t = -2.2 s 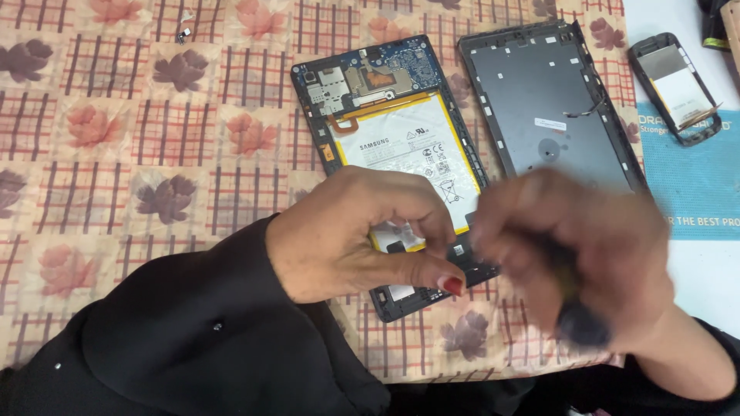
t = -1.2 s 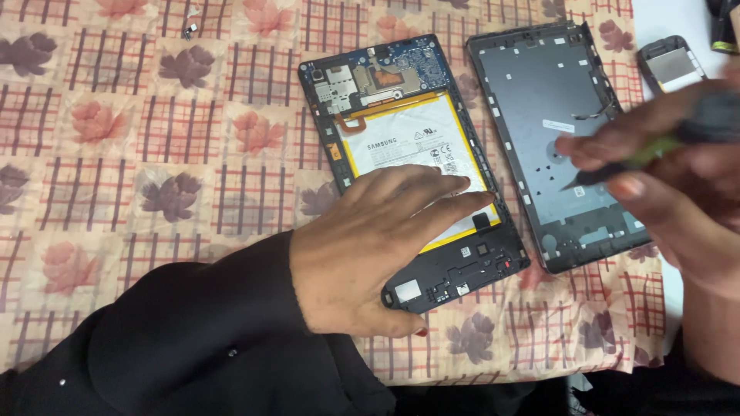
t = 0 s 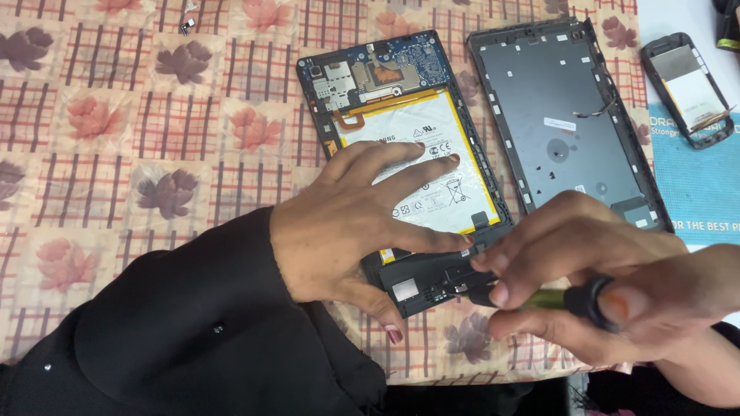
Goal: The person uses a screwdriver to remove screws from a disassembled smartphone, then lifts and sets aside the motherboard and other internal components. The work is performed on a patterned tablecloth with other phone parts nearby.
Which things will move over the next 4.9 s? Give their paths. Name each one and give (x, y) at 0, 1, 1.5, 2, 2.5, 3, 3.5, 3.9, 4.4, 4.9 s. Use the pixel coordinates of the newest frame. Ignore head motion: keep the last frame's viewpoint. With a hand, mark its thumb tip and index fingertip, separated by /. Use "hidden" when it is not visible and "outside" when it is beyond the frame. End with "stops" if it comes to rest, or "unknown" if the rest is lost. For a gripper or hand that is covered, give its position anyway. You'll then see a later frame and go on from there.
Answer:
green and black screwdriver: (534, 298) (535, 287) (532, 279) (556, 238) (495, 266) (479, 278) (467, 288) (482, 282) (607, 150) (596, 145)
left hand: (384, 340)/(456, 254) (404, 305)/(441, 291) (411, 295)/(444, 289) (413, 297)/(445, 289) (419, 298)/(436, 242) (408, 292)/(436, 242) (406, 289)/(449, 243) (410, 292)/(454, 238) (416, 293)/(455, 259) (416, 293)/(455, 258)
right hand: (502, 327)/(543, 285) (534, 308)/(608, 252) (544, 306)/(614, 241) (555, 266)/(642, 178) (466, 307)/(446, 236) (463, 302)/(437, 226) (457, 306)/(456, 228) (469, 298)/(468, 239) (595, 156)/(689, 48) (567, 165)/(605, 52)

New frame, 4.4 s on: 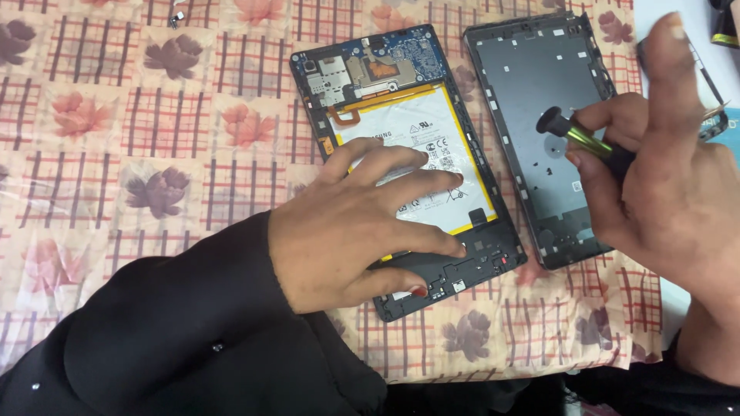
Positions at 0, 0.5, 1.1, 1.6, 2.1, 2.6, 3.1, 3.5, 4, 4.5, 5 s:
green and black screwdriver: (601, 149) (590, 145) (632, 281) (557, 268) (566, 269) (562, 285) (571, 289) (595, 298) (592, 277) (589, 281) (585, 286)
left hand: (412, 294)/(450, 259) (412, 295)/(451, 259) (418, 298)/(452, 260) (418, 300)/(450, 256) (418, 301)/(450, 257) (415, 303)/(450, 257) (412, 300)/(451, 258) (397, 321)/(452, 268) (386, 340)/(452, 266) (414, 319)/(455, 289) (420, 313)/(462, 288)
right hand: (589, 155)/(682, 47) (561, 165)/(599, 51) (560, 228)/(569, 180) (604, 290)/(596, 256) (661, 259)/(568, 263) (546, 328)/(631, 272) (566, 306)/(607, 275) (568, 338)/(635, 308) (568, 316)/(653, 280) (557, 311)/(646, 287) (551, 303)/(595, 306)

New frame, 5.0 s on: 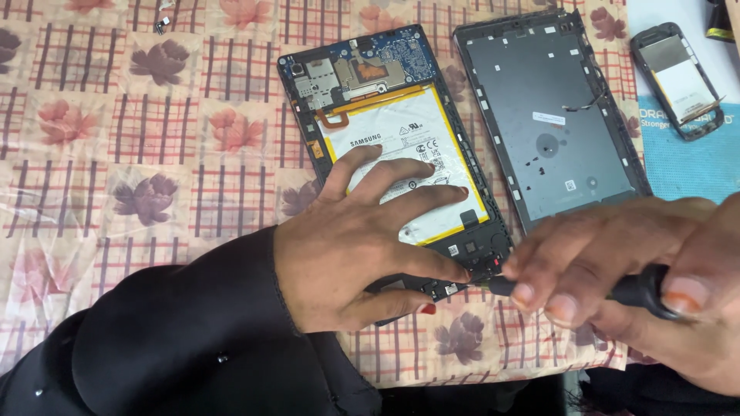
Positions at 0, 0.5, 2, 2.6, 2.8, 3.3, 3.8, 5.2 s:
green and black screwdriver: (584, 289) (645, 273) (636, 114) (561, 127) (609, 104) (662, 82) (672, 85) (618, 100)
left hand: (417, 315)/(460, 289) (421, 318)/(460, 288) (425, 301)/(468, 223) (423, 298)/(456, 232) (423, 297)/(455, 233) (425, 297)/(453, 237) (431, 275)/(461, 233) (360, 320)/(483, 254)
right hand: (549, 305)/(594, 310) (644, 298)/(636, 293) (626, 115)/(667, 73) (558, 146)/(573, 112) (568, 131)/(590, 102) (615, 100)/(646, 69) (617, 104)/(650, 77) (567, 136)/(587, 96)

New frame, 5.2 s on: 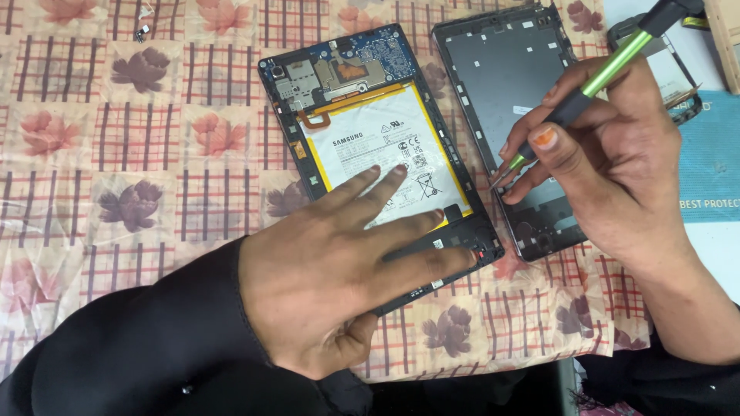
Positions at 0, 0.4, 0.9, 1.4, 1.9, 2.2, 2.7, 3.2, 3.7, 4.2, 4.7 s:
black plastic speaker cover: (445, 245) (437, 265) (432, 273) (432, 264) (431, 272) (446, 260) (446, 261) (432, 266) (430, 265) (439, 263) (429, 247)
left hand: (344, 321)/(462, 250) (377, 346)/(472, 297) (373, 333)/(471, 292) (358, 332)/(464, 274) (363, 339)/(463, 287) (355, 338)/(376, 322) (353, 349)/(375, 314) (352, 328)/(389, 296) (356, 324)/(427, 292) (362, 329)/(421, 297) (356, 344)/(387, 311)

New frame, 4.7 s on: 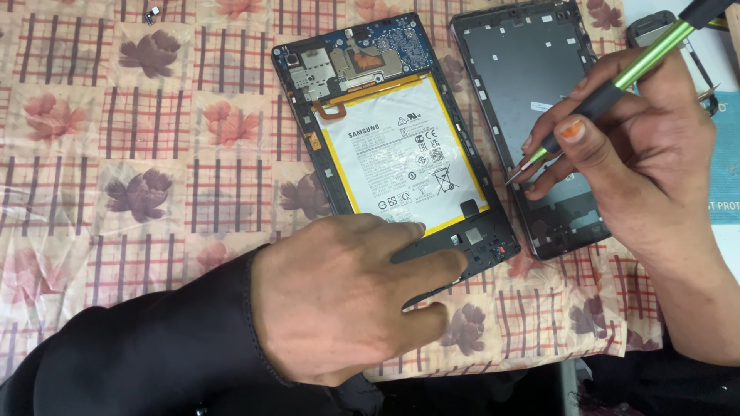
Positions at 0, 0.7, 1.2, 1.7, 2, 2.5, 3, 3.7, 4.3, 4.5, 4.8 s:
green and black screwdriver: (616, 84) (623, 84) (630, 74) (622, 85) (618, 127) (552, 166) (488, 286) (599, 226) (660, 156) (628, 159) (603, 169)
opened Samsung tablet with battery: (392, 159) (393, 159) (387, 157) (387, 157) (392, 158) (386, 168) (351, 206) (357, 215) (347, 214) (347, 217) (346, 203)
black plastic speaker cover: (446, 245) (447, 238) (167, 5) (147, 48) (135, 73) stops
left hand: (367, 342)/(400, 309) (428, 265)/(437, 254) (95, 54)/(88, 35) (254, 102)/(203, 62) (349, 172)/(320, 37) (350, 161)/(327, 33) (361, 188)/(346, 53) (392, 268)/(403, 82) (342, 297)/(434, 93) (342, 309)/(440, 118) (431, 265)/(449, 122)
right hand: (564, 125)/(585, 83) (569, 124)/(588, 82) (571, 113)/(589, 77) (556, 127)/(582, 96) (541, 145)/(569, 119) (527, 174)/(503, 174) (525, 327)/(461, 295) (583, 218)/(536, 220) (656, 154)/(588, 142) (620, 157)/(580, 161) (584, 172)/(585, 148)

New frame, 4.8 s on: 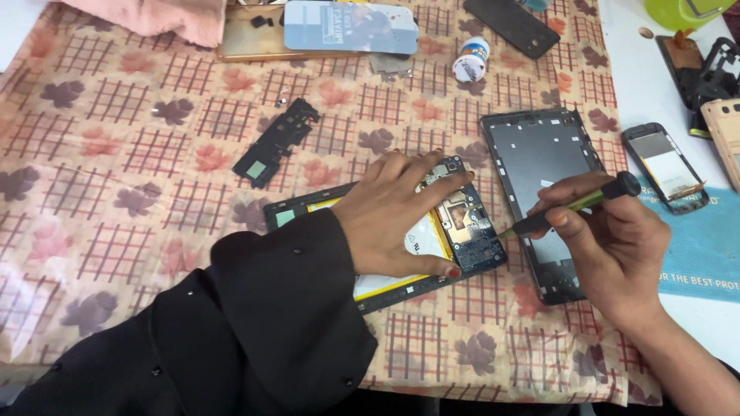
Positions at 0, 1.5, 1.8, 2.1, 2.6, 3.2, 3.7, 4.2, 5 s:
green and black screwdriver: (569, 208) (537, 200) (536, 201) (534, 204) (538, 207) (523, 208) (531, 208) (536, 205) (540, 205)
opened Samsung tablet with battery: (387, 237) (382, 261) stops
left hand: (451, 281)/(462, 179) (450, 318)/(479, 183) (451, 318)/(479, 186) (451, 316)/(480, 186) (452, 316)/(480, 189) (452, 315)/(478, 190) (454, 301)/(477, 198) (454, 299)/(477, 197) (458, 272)/(474, 208)
right hand: (556, 210)/(555, 194) (519, 218)/(592, 166) (511, 220)/(587, 171) (504, 224)/(577, 172) (506, 227)/(583, 175) (516, 230)/(560, 179) (531, 229)/(589, 179) (528, 224)/(586, 171) (536, 222)/(596, 174)

